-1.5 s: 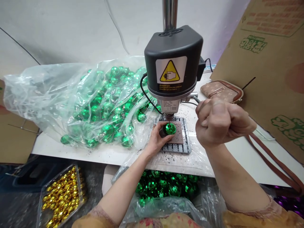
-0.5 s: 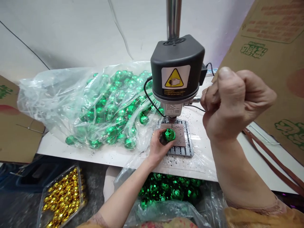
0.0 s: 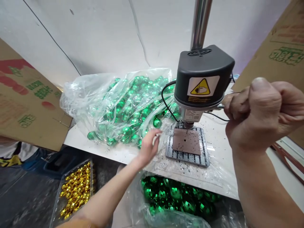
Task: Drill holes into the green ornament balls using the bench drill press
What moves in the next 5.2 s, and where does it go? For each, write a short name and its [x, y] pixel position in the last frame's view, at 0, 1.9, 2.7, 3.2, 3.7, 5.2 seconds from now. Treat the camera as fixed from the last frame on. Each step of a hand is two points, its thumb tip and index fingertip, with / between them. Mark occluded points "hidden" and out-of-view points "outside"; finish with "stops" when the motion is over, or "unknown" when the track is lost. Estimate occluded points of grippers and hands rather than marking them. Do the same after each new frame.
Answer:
drill press feed lever: [221, 107] [227, 105] [227, 107] [225, 108] hidden [223, 106]
left hand: [160, 139]/[165, 134] [182, 136]/[179, 127] [189, 140]/[185, 129] [190, 140]/[186, 129] [190, 141]/[187, 130] [178, 174]/[178, 161]
right hand: [256, 81]/[247, 114] [246, 55]/[249, 88] [261, 62]/[250, 98] [253, 99]/[245, 130] unknown

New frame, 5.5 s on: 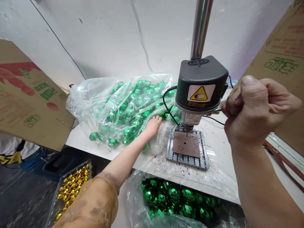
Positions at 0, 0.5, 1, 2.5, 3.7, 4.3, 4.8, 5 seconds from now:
green ornament ball: hidden [155, 120] [169, 138] [186, 139] [186, 139] [186, 140] [186, 139] [185, 143]
left hand: [162, 122]/[163, 123] [161, 122]/[161, 116] [164, 132]/[172, 134] [190, 144]/[186, 133] [191, 145]/[186, 134] [191, 145]/[186, 134] [191, 144]/[186, 134] [189, 149]/[184, 138]
right hand: [242, 81]/[242, 107] [243, 80]/[239, 107] [245, 79]/[243, 106] [248, 74]/[245, 105] [235, 116]/[243, 140] [229, 124]/[241, 145] [239, 105]/[241, 131] [243, 85]/[244, 114]

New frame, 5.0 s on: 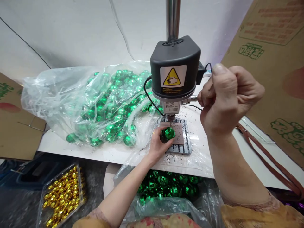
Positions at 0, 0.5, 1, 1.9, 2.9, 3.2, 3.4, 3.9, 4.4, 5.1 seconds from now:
green ornament ball: hidden hidden hidden [158, 132] [168, 127] [171, 129] stops
left hand: [173, 138]/[168, 129] [145, 146]/[148, 140] [152, 113]/[156, 109] [158, 132]/[158, 122] [168, 127]/[166, 121] [173, 133]/[169, 123] stops
right hand: [215, 66]/[216, 98] [220, 71]/[215, 103] [216, 74]/[215, 106] [218, 77]/[215, 108] [219, 76]/[214, 106] [219, 75]/[214, 107] [218, 76]/[216, 108] [215, 95]/[215, 119] [209, 105]/[212, 126] [211, 99]/[213, 123]

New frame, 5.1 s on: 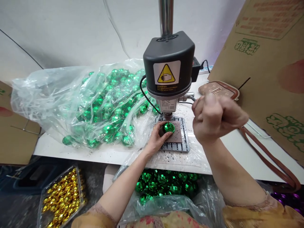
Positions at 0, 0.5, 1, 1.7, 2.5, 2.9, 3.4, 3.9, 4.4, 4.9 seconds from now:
green ornament ball: hidden hidden hidden [144, 114] [155, 129] [161, 125] [166, 126] [169, 128] stops
left hand: [172, 131]/[167, 122] [161, 203]/[160, 182] [146, 112]/[148, 111] [145, 118]/[146, 110] [151, 124]/[152, 119] [162, 125]/[158, 118] [168, 128]/[163, 119] [172, 133]/[167, 123] stops
right hand: [206, 96]/[210, 121] [213, 65]/[212, 99] [210, 70]/[212, 100] [211, 75]/[211, 106] [211, 74]/[209, 106] [213, 73]/[209, 106] [215, 72]/[209, 106] [212, 68]/[210, 102] [209, 87]/[209, 115] [206, 101]/[209, 123]

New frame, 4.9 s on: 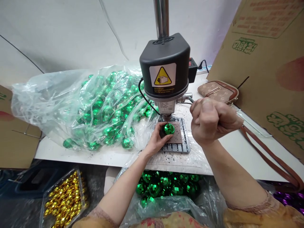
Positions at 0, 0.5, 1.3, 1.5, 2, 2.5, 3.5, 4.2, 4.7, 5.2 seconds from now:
green ornament ball: hidden hidden hidden hidden [143, 111] [159, 133] [168, 129] stops
right hand: [203, 102]/[208, 123] [198, 113]/[209, 129] [207, 68]/[209, 100] [208, 70]/[210, 101] [206, 72]/[207, 102] [207, 71]/[207, 103] [210, 51]/[207, 91] [206, 90]/[206, 118] [202, 102]/[209, 124] [196, 114]/[208, 131]

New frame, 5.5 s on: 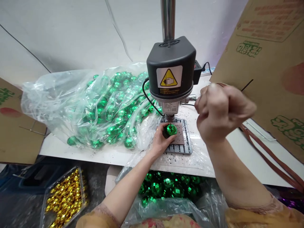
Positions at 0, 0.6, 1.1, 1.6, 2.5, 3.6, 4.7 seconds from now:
green ornament ball: hidden hidden [149, 107] [161, 129] [171, 130] [171, 130] [169, 133]
left hand: [176, 134]/[170, 124] [146, 124]/[151, 122] [153, 110]/[153, 103] [164, 132]/[160, 123] [175, 135]/[170, 124] [175, 135]/[170, 124] [173, 139]/[167, 128]
right hand: [209, 89]/[211, 116] [213, 66]/[213, 97] [212, 67]/[212, 98] [213, 70]/[212, 101] [212, 64]/[214, 96] [204, 109]/[214, 127] [211, 65]/[212, 98]

